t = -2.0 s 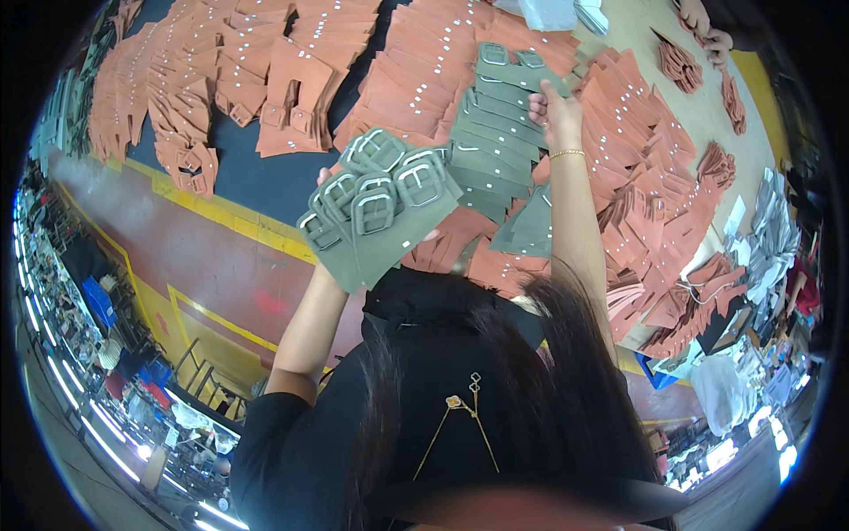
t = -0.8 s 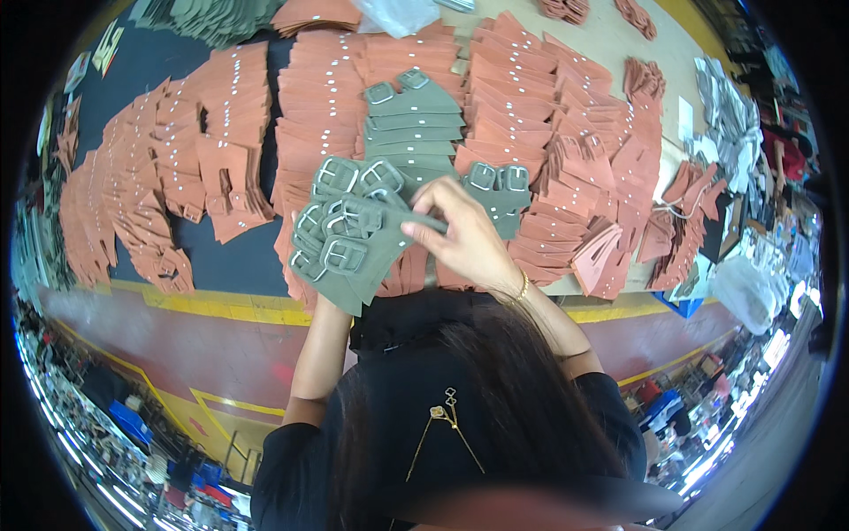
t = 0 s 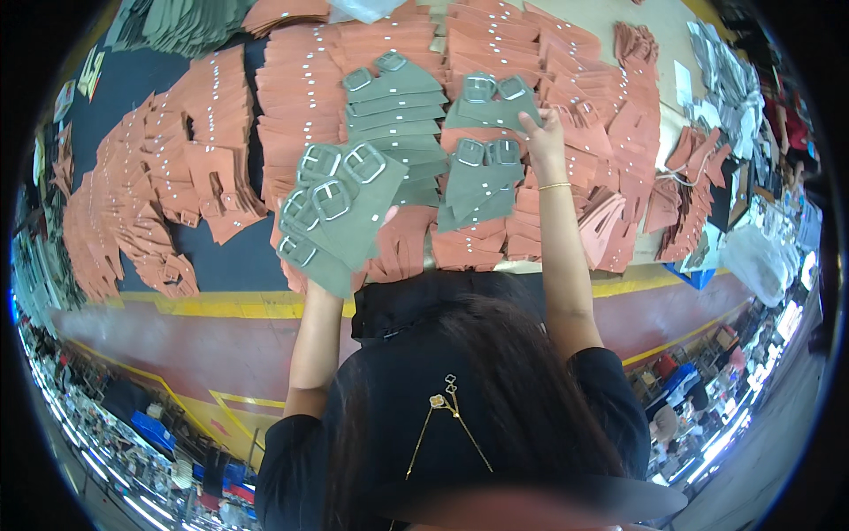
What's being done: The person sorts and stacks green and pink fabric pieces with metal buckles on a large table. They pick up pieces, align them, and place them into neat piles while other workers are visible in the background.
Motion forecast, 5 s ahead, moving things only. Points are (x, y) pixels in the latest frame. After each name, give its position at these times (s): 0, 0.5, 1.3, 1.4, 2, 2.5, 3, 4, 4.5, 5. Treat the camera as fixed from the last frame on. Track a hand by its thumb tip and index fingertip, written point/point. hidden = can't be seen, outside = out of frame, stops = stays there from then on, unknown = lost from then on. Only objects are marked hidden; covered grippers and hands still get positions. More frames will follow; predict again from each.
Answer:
bunch of green buckled pieces: (338, 212) (335, 209) (336, 226) (338, 227) (339, 232) (328, 230) (319, 231) (315, 210) (308, 212) (310, 218)
left hand: (376, 220)/(373, 193) (323, 215)/(313, 189) (344, 231)/(336, 202) (342, 235)/(341, 207) (335, 235)/(348, 210) (335, 228)/(352, 203) (314, 240)/(320, 208) (325, 202)/(307, 173) (324, 213)/(305, 184) (327, 214)/(305, 186)
right hand: (520, 112)/(528, 109) (416, 177)/(417, 159) (410, 220)/(411, 208) (411, 222)/(412, 211) (411, 227)/(409, 212) (392, 257)/(383, 217) (387, 315)/(369, 297) (416, 245)/(406, 219) (421, 226)/(430, 213) (421, 212)/(433, 197)

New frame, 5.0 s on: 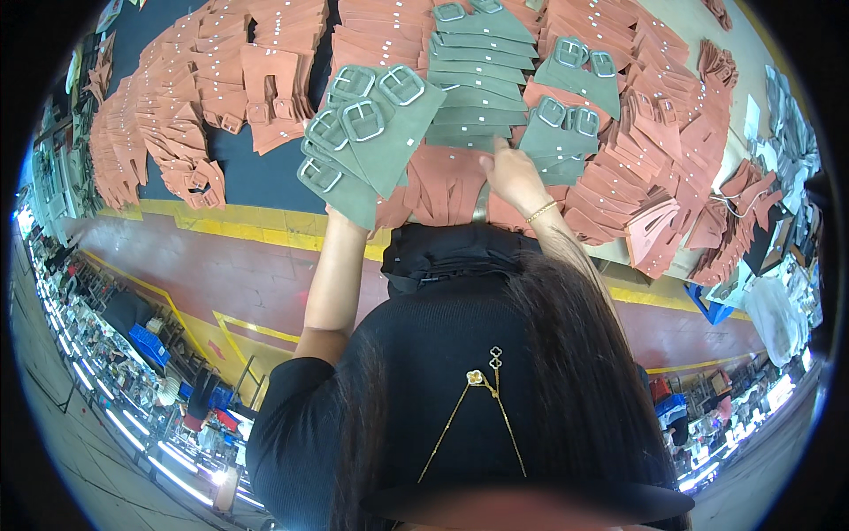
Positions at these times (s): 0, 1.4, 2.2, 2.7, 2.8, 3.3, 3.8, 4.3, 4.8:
bunch of green buckled pieces: (371, 137) (396, 166) (379, 132) (367, 139) (365, 140) (366, 143) (372, 140) (384, 170) (397, 168)
green double-buckle piece: hidden (467, 142) (585, 55) stops
green double-buckle piece: hidden hidden hidden hidden hidden hidden hidden (422, 118) (441, 125)
left hand: (391, 137)/(373, 103) (433, 157)/(435, 117) (324, 106)/(397, 70) (377, 125)/(384, 88) (410, 134)/(385, 95) (410, 137)/(391, 98) (420, 140)/(403, 96) (437, 141)/(429, 99) (424, 137)/(434, 102)
right hand: (485, 160)/(499, 149) (497, 140)/(513, 139) (616, 77)/(625, 76) (555, 96)/(560, 91) (535, 106)/(537, 102) (502, 113)/(494, 111) (495, 67)/(488, 68) (448, 125)/(459, 100) (477, 115)/(492, 115)

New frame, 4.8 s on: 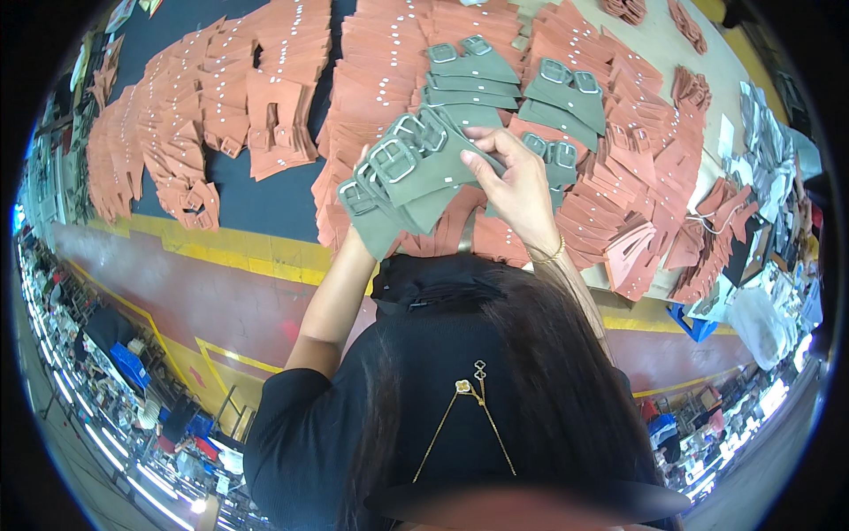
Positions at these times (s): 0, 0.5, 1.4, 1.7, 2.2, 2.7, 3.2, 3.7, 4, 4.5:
bunch of green buckled pieces: (391, 199) (397, 179) (369, 179) (373, 181) (374, 178) (374, 177) (374, 178) (377, 180) (376, 182) (381, 207)
green double-buckle piece: (435, 159) (572, 71) (565, 82) stops
left hand: (417, 170)/(426, 138) (358, 147)/(413, 132) (331, 152)/(387, 131) (335, 153)/(395, 136) (335, 149)/(397, 133) (342, 148)/(396, 129) (341, 149)/(397, 132) (340, 150)/(400, 137) (343, 157)/(397, 141) (361, 153)/(407, 144)
right hand: (467, 150)/(480, 150) (604, 85)/(607, 89) (498, 159)/(498, 151) (461, 184)/(461, 171) (473, 147)/(473, 136) (486, 112)/(486, 102) (481, 142)/(477, 133) (463, 181)/(457, 181) (457, 181)/(453, 178) (428, 192)/(432, 175)

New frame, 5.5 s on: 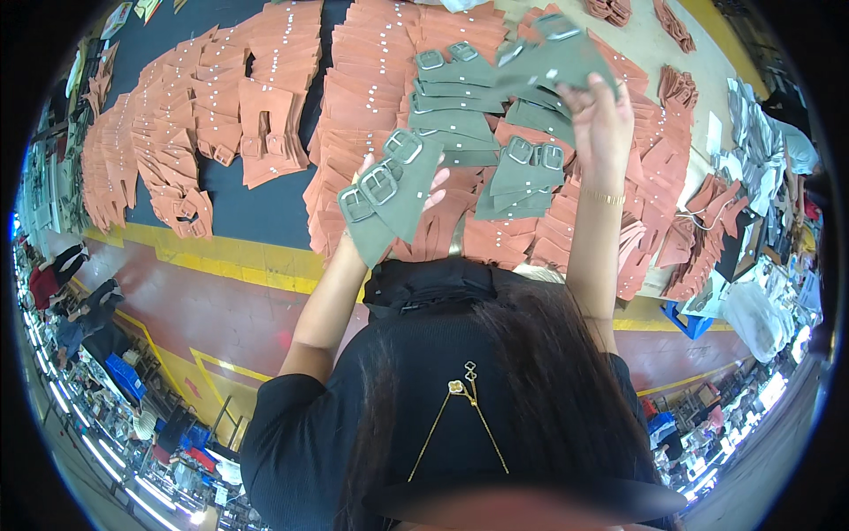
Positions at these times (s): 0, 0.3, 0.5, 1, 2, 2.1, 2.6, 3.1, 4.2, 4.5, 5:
bunch of green buckled pieces: (391, 192) (384, 191) (384, 193) (371, 196) (372, 195) (372, 194) (376, 194) (375, 201) (372, 205) (344, 205) (374, 205)
green double-buckle piece: (554, 61) (572, 64) stops
green double-buckle piece: hidden hidden hidden hidden hidden hidden hidden (422, 139) (521, 177) (417, 212) (418, 229)
left hand: (366, 153)/(423, 144) (352, 154)/(412, 141) (356, 154)/(410, 142) (345, 172)/(374, 160) (337, 163)/(379, 160) (337, 163)/(379, 161) (341, 158)/(385, 159) (353, 156)/(398, 151) (355, 165)/(393, 165) (299, 170)/(359, 161) (321, 171)/(382, 166)
right hand: (589, 79)/(593, 80) (593, 81)/(592, 80) (596, 94)/(593, 97) (508, 152)/(506, 142) (476, 127)/(467, 123) (480, 117)/(472, 113) (475, 86)/(468, 93) (427, 161)/(418, 169) (541, 175)/(555, 183) (451, 213)/(459, 218) (472, 205)/(463, 203)

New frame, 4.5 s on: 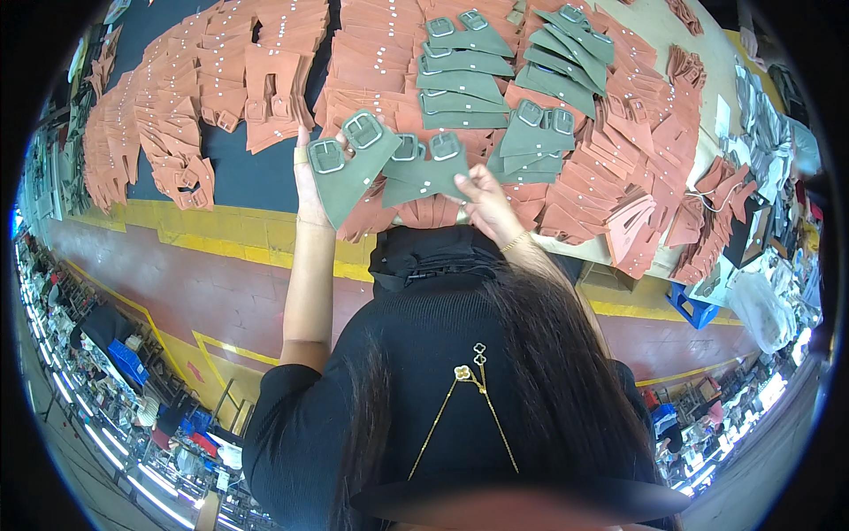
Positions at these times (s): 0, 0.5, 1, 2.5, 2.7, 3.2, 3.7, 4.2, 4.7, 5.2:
bunch of green buckled pieces: (349, 162) (380, 163) (384, 159) (449, 110) (432, 153) (434, 160) (434, 160) (434, 160) (434, 160) hidden
green double-buckle piece: (424, 170) (430, 189) stops
green double-buckle piece: (539, 133) (539, 133) (539, 133) (539, 133) (539, 133) (539, 133) (539, 133) (538, 129) (544, 123) (438, 114)
green double-buckle piece: (468, 62) (468, 62) (468, 62) (468, 62) (468, 62) (468, 62) (468, 62) (466, 64) (469, 69) (432, 164)
left hand: (303, 127)/(366, 118) (326, 128)/(389, 125) (330, 121)/(389, 118) (426, 165)/(427, 151) (397, 151)/(400, 137) (410, 126)/(408, 123) (425, 110)/(417, 111) (426, 69)/(426, 72) (449, 69)/(441, 75) (395, 165)/(394, 167)
right hand: (459, 175)/(468, 180) (480, 168)/(471, 167) (468, 137)/(469, 135) (467, 134)/(455, 133) (444, 165)/(433, 169) (481, 179)/(471, 183) (559, 134)/(581, 122) (556, 138)/(576, 126) (567, 124)/(572, 127) (478, 131)/(480, 123)

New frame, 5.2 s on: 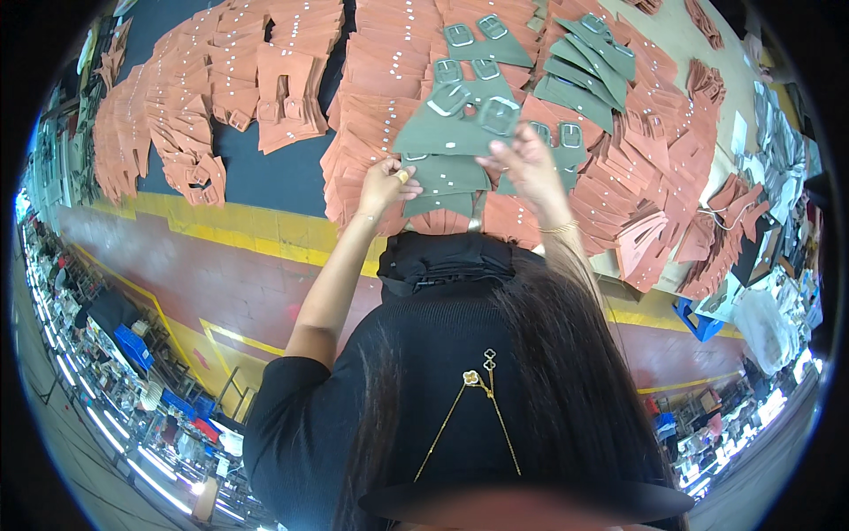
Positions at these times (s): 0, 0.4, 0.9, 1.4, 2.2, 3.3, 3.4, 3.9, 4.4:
green double-buckle piece: (454, 125) (438, 148) (445, 150) (445, 150) hidden hidden hidden hidden hidden
green double-buckle piece: (481, 123) (481, 123) (481, 123) (475, 122) (475, 153) (449, 143) (449, 143) (444, 154) (444, 154)
green double-buckle piece: (560, 149) (560, 149) (560, 149) (560, 149) (560, 149) (560, 149) (556, 153) (445, 112) (448, 130)
left hand: (409, 170)/(407, 172) (392, 176)/(385, 175) (449, 162)/(439, 140) (449, 163)/(438, 141) (455, 139)/(472, 131) (433, 138)/(444, 167) (433, 139)/(442, 172) (385, 93)/(392, 115) (451, 78)/(435, 79)
right hand: (494, 143)/(496, 134) (485, 155)/(496, 141) (503, 131)/(521, 121) (506, 124)/(514, 129) (527, 175)/(532, 177) (578, 177)/(577, 185) (587, 176)/(583, 185) (485, 133)/(497, 144) (559, 140)/(578, 135)

